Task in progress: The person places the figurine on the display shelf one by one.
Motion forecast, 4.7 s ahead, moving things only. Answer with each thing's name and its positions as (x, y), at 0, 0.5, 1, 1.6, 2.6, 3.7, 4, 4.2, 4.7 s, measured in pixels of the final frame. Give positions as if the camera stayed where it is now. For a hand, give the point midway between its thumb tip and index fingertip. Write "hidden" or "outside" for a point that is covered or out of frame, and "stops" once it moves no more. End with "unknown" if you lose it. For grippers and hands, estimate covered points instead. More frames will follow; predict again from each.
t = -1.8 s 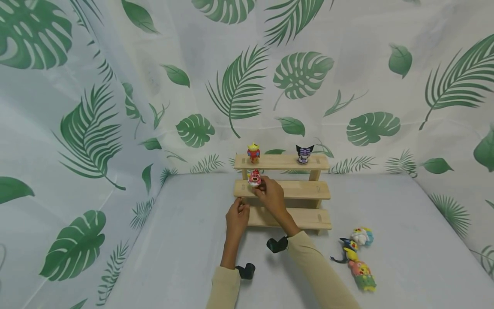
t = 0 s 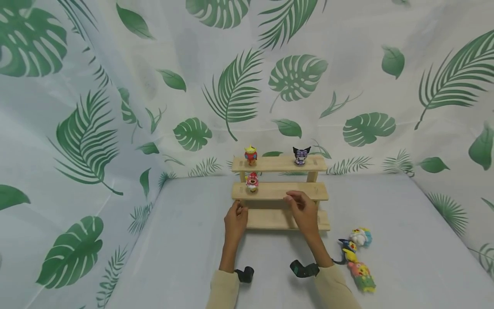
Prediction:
white and yellow figurine: (360, 238) (360, 238) (360, 238) (359, 235) (365, 234) (371, 225) (369, 224) (372, 222) (366, 219)
right hand: (295, 195) (345, 204) (381, 222) (375, 228) (379, 232) (378, 222) (377, 220) (382, 219) (372, 216)

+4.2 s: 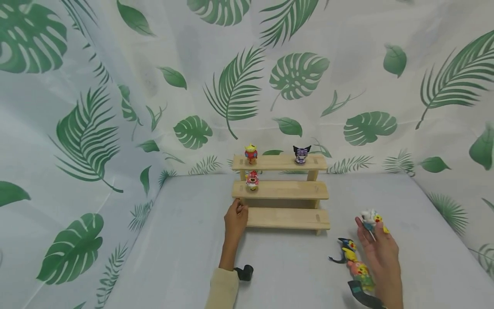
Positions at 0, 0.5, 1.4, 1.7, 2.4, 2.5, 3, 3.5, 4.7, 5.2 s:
white and yellow figurine: (372, 221) (366, 218) (335, 191) (320, 185) (303, 184) stops
right hand: (382, 219) (372, 215) (340, 192) (327, 186) (311, 183) (311, 183) (309, 186) stops

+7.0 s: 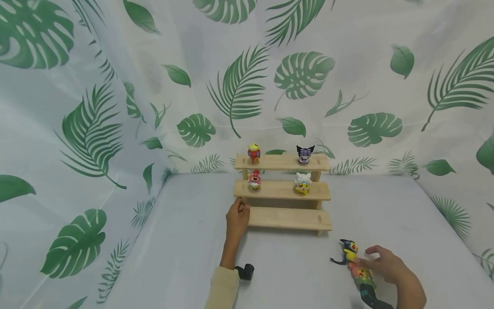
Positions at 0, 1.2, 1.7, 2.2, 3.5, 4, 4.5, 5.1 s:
pink and green figurine: (362, 275) (366, 268) (361, 243) (350, 231) (270, 212) (255, 211) stops
left hand: (255, 202) (256, 202) (256, 202) (257, 203) (246, 195) stops
right hand: (368, 257) (368, 263) (364, 234) (351, 224) (276, 211) (261, 211) stops

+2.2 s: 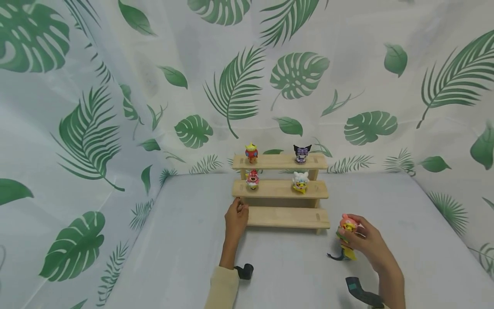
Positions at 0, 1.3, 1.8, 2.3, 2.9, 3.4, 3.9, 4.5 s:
pink and green figurine: (347, 229) (268, 211) (253, 210) stops
left hand: (255, 203) (244, 195) stops
right hand: (348, 222) (274, 211) (260, 210) (260, 210) (260, 212) (261, 211) (262, 211) (275, 215)

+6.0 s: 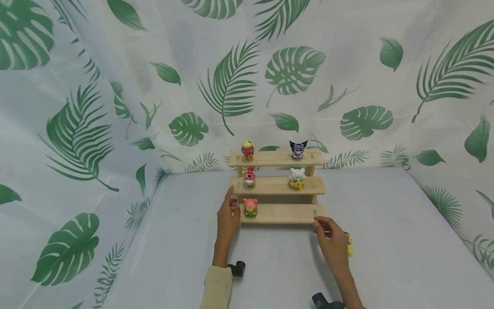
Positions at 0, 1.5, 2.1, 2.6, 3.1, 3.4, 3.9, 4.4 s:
dark blue and yellow figurine with a tail: (349, 244) (349, 244) (345, 242) (345, 243) (348, 242) (346, 242) (337, 230) (322, 216)
right hand: (323, 221) (358, 233) (350, 235) (350, 236) (354, 237) (354, 238) (343, 224) (329, 213)

